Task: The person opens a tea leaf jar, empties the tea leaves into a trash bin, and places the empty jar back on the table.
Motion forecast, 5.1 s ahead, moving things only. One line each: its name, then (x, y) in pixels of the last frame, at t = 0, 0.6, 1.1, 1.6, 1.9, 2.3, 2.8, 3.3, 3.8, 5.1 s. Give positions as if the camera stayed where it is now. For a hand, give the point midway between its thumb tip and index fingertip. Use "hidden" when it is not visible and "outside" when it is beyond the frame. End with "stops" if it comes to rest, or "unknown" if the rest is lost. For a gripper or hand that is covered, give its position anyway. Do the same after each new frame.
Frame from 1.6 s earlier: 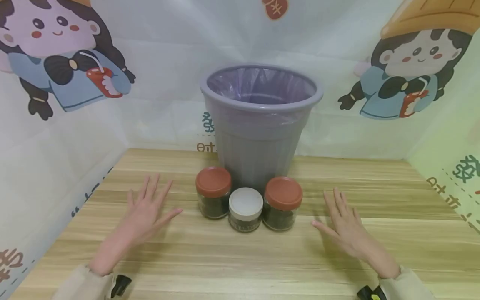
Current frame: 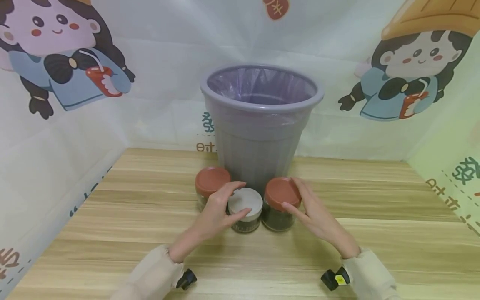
clear glass tea jar: (279, 214) (280, 214) (279, 216) (280, 227) (280, 233) (280, 241) (278, 245) stops
red jar lid: (283, 192) (283, 192) (283, 196) (285, 206) (285, 211) (284, 219) (282, 224) stops
left hand: (242, 194) (260, 197) (265, 197) (270, 204) (271, 210) (272, 217) (267, 227) stops
right hand: (278, 187) (272, 192) (273, 192) (275, 200) (273, 208) (271, 215) (270, 219) (265, 219) stops

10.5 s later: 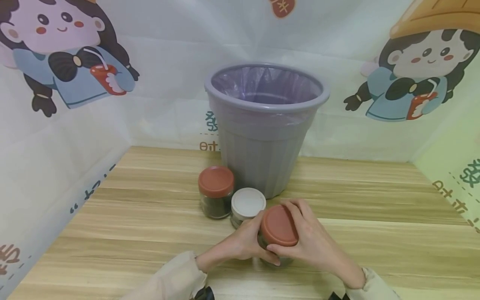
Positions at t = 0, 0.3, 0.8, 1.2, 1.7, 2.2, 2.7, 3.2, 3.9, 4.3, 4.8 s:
clear glass tea jar: (278, 247) (278, 248) (279, 247) (278, 247) (279, 247) (278, 247) (279, 244) (281, 239) stops
red jar lid: (281, 226) (282, 226) (282, 226) (281, 225) (282, 225) (283, 224) (290, 219) (307, 202) (307, 206) (303, 205) (301, 199)
right hand: (266, 218) (267, 219) (268, 217) (268, 219) (269, 219) (270, 218) (278, 212) (292, 196) (296, 203) (293, 201) (291, 197)

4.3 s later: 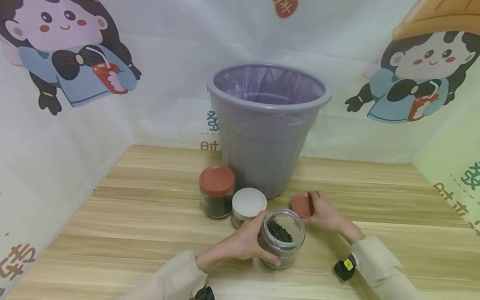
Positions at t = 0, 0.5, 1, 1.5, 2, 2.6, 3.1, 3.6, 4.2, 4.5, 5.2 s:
clear glass tea jar: (281, 238) (282, 238) (281, 239) (281, 239) (282, 239) (284, 244) (256, 202) (211, 155) (182, 114) (178, 97) (189, 69)
red jar lid: (304, 205) (302, 199) (301, 196) stops
left hand: (269, 232) (270, 231) (269, 229) (268, 231) (269, 233) (272, 238) (250, 202) (210, 156) (183, 119) (178, 105) (183, 77)
right hand: (293, 202) (292, 197) (291, 193) (290, 190) (294, 186) (296, 186) (309, 175) (317, 143) (319, 93) (313, 84) (306, 98)

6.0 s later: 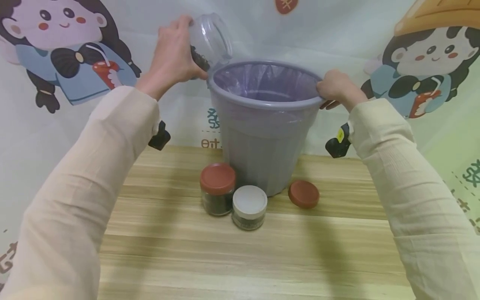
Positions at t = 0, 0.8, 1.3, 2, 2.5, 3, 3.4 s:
clear glass tea jar: (205, 46) (221, 43) (227, 43) (236, 43) (240, 43) (243, 41) (246, 40)
left hand: (199, 56) (212, 52) (215, 48) (220, 39) (225, 32) (231, 27) (237, 29)

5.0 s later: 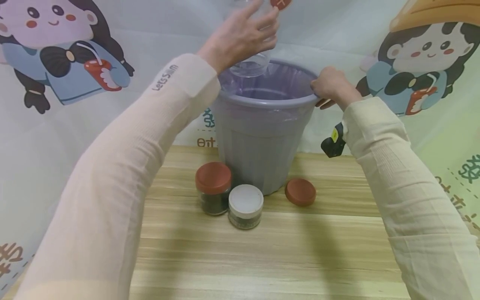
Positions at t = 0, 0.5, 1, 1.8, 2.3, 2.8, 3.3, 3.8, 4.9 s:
clear glass tea jar: (248, 41) (246, 48) (243, 55) (244, 62) (246, 60) (251, 57) (252, 54) (253, 54) (240, 41)
left hand: (251, 34) (250, 52) (246, 56) (244, 56) (246, 65) (239, 66) (241, 62) (250, 55) (228, 46)

